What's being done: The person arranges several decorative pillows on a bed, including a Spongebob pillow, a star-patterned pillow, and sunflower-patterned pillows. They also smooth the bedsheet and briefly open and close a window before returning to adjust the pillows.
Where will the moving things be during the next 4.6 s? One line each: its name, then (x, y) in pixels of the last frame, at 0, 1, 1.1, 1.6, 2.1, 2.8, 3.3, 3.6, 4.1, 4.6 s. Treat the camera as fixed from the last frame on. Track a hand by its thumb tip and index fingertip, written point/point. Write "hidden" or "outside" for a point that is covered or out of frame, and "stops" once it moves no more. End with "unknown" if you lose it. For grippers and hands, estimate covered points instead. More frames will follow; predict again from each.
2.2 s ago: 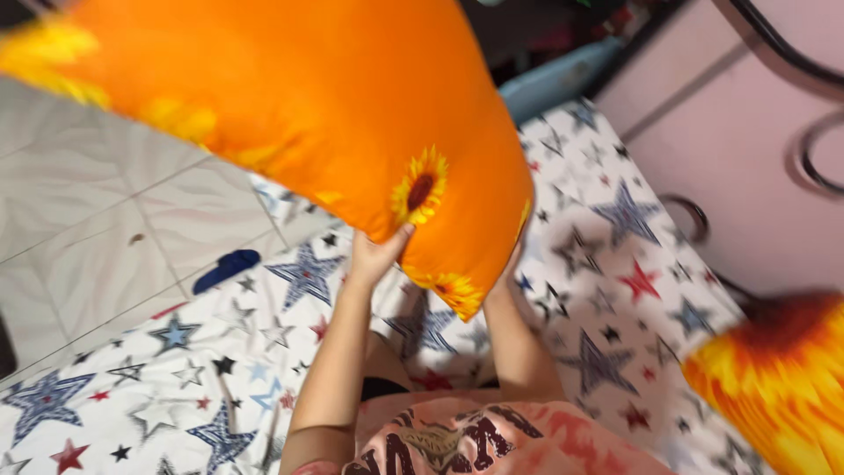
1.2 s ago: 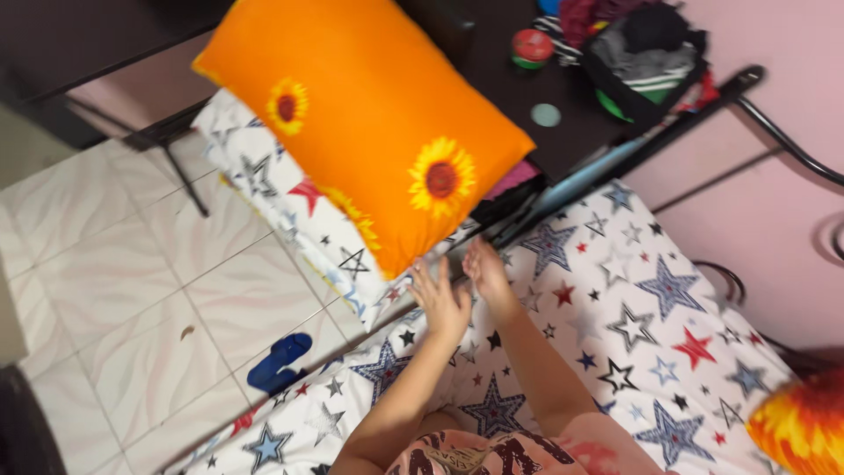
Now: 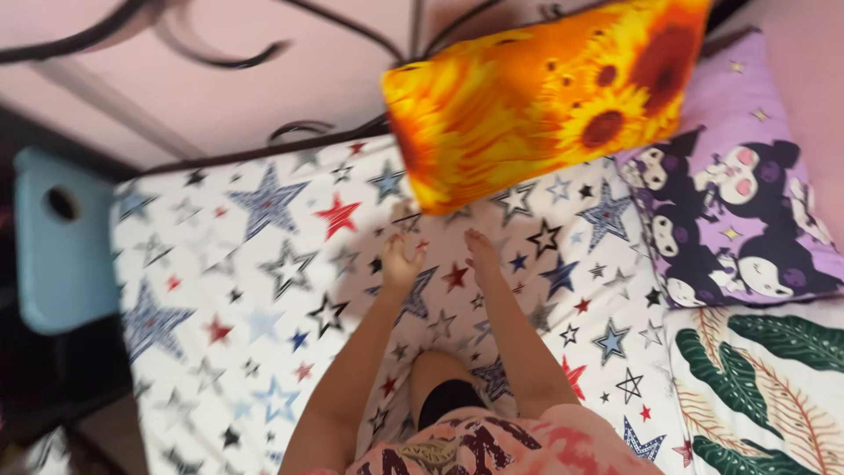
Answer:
yellow pillow with large sunflowers: (541, 106) (516, 145) (504, 148) (379, 243) (336, 323) (331, 311) (328, 315) (332, 311) (322, 307) (205, 356)
left hand: (421, 250)/(406, 237) (448, 241)/(443, 250) (438, 249)/(434, 258) (247, 344)/(255, 347) (303, 365)/(268, 357) (341, 318)/(313, 300) (349, 314)/(324, 296) (338, 330)/(322, 314) (346, 376)/(365, 364) (303, 418)/(292, 405)
right hand: (463, 235)/(466, 229) (530, 208)/(512, 203) (517, 215)/(508, 210) (387, 289)/(393, 289) (347, 319)/(344, 309) (361, 282)/(358, 260) (389, 276)/(386, 255) (452, 246)/(469, 242) (446, 263)/(440, 252) (403, 328)/(378, 319)

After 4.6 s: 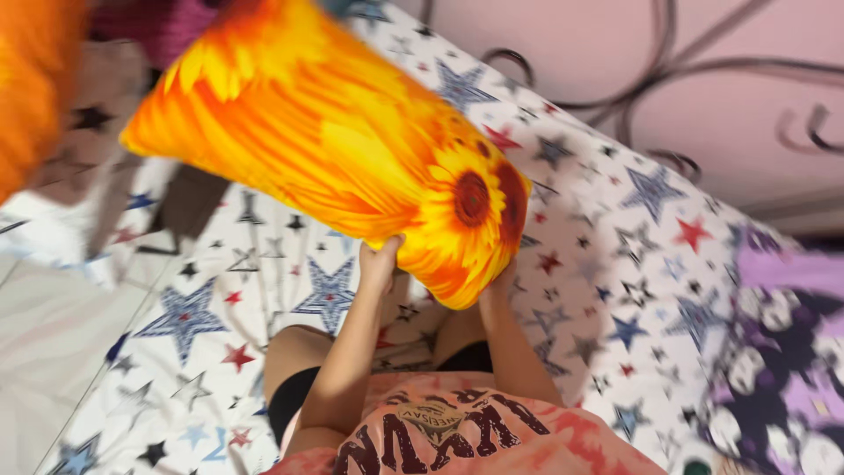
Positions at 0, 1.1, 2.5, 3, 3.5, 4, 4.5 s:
yellow pillow with large sunflowers: (343, 145) outside hidden hidden hidden hidden hidden
left hand: (398, 235)/(394, 221) outside (406, 207)/(411, 174) (392, 212)/(413, 195) (393, 208)/(416, 191) (417, 255)/(420, 230) (493, 396)/(507, 370)
right hand: (513, 241)/(497, 221) outside (440, 229)/(470, 196) (442, 228)/(464, 203) (446, 228)/(466, 202) (453, 251)/(467, 230) (499, 430)/(511, 421)

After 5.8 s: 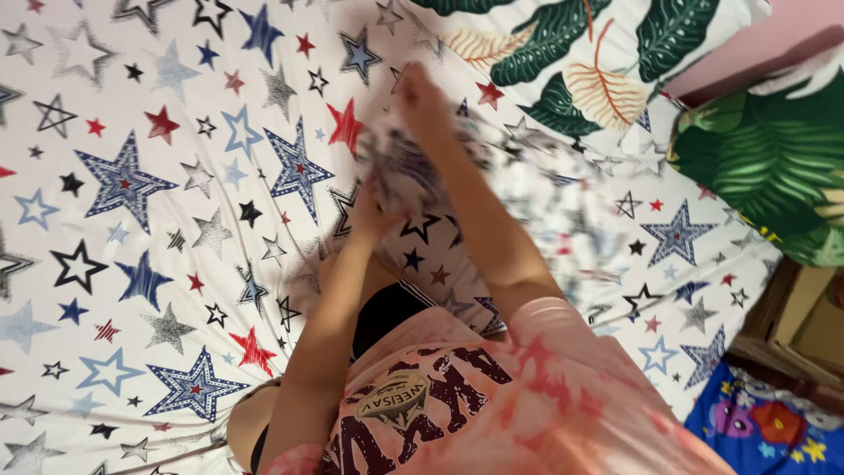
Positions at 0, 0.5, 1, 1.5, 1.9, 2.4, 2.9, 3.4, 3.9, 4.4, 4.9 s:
loose white star-patterned cloth: (488, 205) (342, 148) (231, 147) (138, 236) (40, 271) outside outside outside outside outside hidden
left hand: (407, 208)/(372, 171) (340, 193)/(315, 187) (228, 215)/(217, 210) (182, 271)/(173, 279) outside outside outside outside outside outside (268, 141)/(247, 116)
right hand: (400, 95)/(403, 94) (389, 201)/(389, 163) (275, 186)/(278, 146) (265, 278)/(258, 244) (99, 275)/(67, 234) outside outside outside outside (119, 224)/(113, 222) (326, 98)/(326, 94)

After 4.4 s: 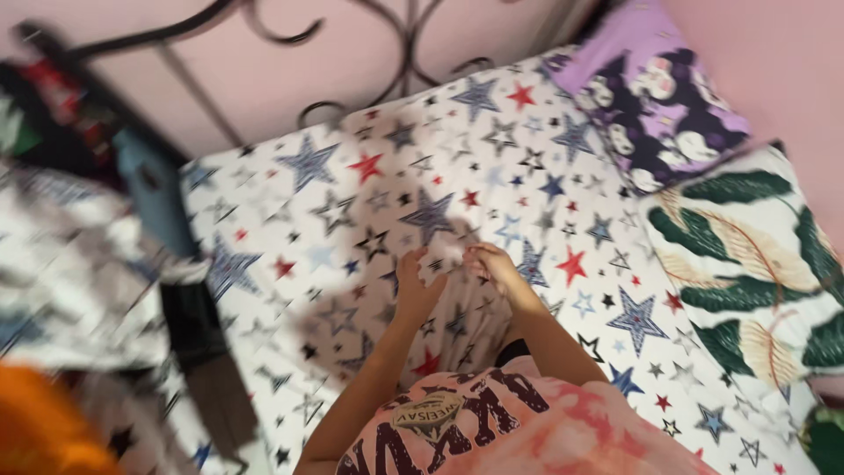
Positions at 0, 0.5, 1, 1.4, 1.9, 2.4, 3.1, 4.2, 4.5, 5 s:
purple cartoon pillow: (649, 99) (649, 99) (649, 99) (657, 95) (634, 136) (623, 180) (517, 190) (475, 190) (477, 200) (458, 191)
left hand: (443, 277)/(426, 251) (550, 252)/(546, 232) (564, 235)/(570, 207) (567, 233)/(573, 201) (557, 195)/(532, 194) (544, 204)/(539, 201) (473, 213)/(450, 190) (413, 228)/(374, 227) (385, 237)/(364, 249) (399, 254)/(392, 245)
right hand: (475, 250)/(468, 247) (592, 248)/(589, 245) (621, 214)/(628, 210) (632, 177)/(631, 185) (556, 225)/(552, 223) (535, 255)/(525, 261) (568, 206)/(578, 179) (490, 227)/(497, 209) (491, 270)/(493, 276) (451, 258)/(436, 257)

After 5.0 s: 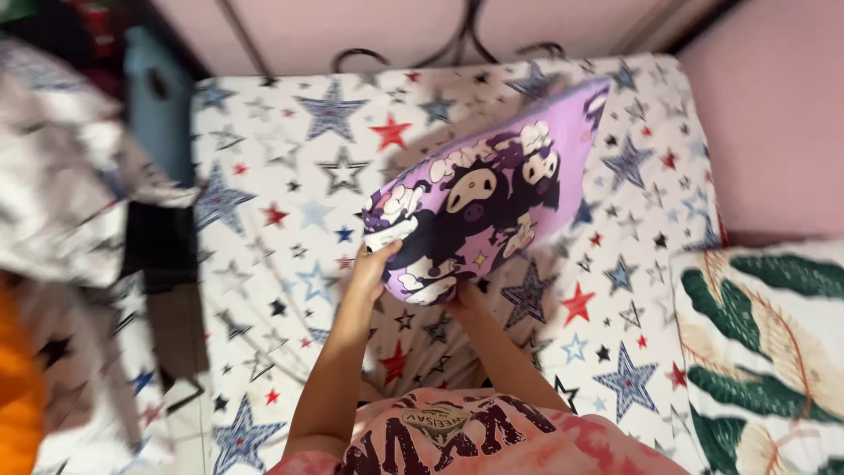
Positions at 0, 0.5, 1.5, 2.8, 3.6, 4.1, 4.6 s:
purple cartoon pillow: (481, 198) (59, 81) hidden hidden hidden hidden hidden
white leaf-patterned pillow: (765, 356) (765, 356) (765, 356) (779, 377) (513, 245) (484, 257) (478, 246)
left hand: (398, 245)/(395, 231) (173, 218)/(161, 205) (431, 238)/(432, 229) (585, 307)/(579, 304) (455, 267)/(455, 261) (432, 273)/(402, 259) (436, 296)/(412, 282)
right hand: (455, 263)/(440, 256) (239, 90)/(232, 57) (490, 229)/(488, 222) (692, 347)/(677, 329) (465, 314)/(458, 302) (525, 285)/(536, 264) (494, 263)/(506, 244)

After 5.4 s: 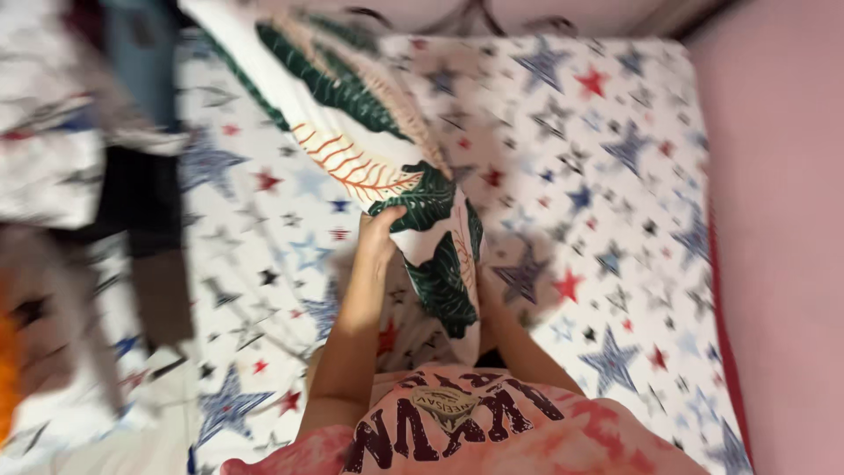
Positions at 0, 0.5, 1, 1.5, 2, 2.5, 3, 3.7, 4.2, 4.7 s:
white leaf-patterned pillow: (376, 165) outside outside outside outside outside outside outside outside hidden
left hand: (401, 208)/(397, 185) outside outside (72, 170)/(4, 142) (15, 174)/outside outside outside (371, 220)/(363, 136) outside outside
right hand: (468, 262)/(459, 257) (201, 52)/(191, 11) (54, 119)/(61, 73) (113, 141)/(160, 85) (2, 102)/outside outside outside (579, 243)/(522, 148) outside outside

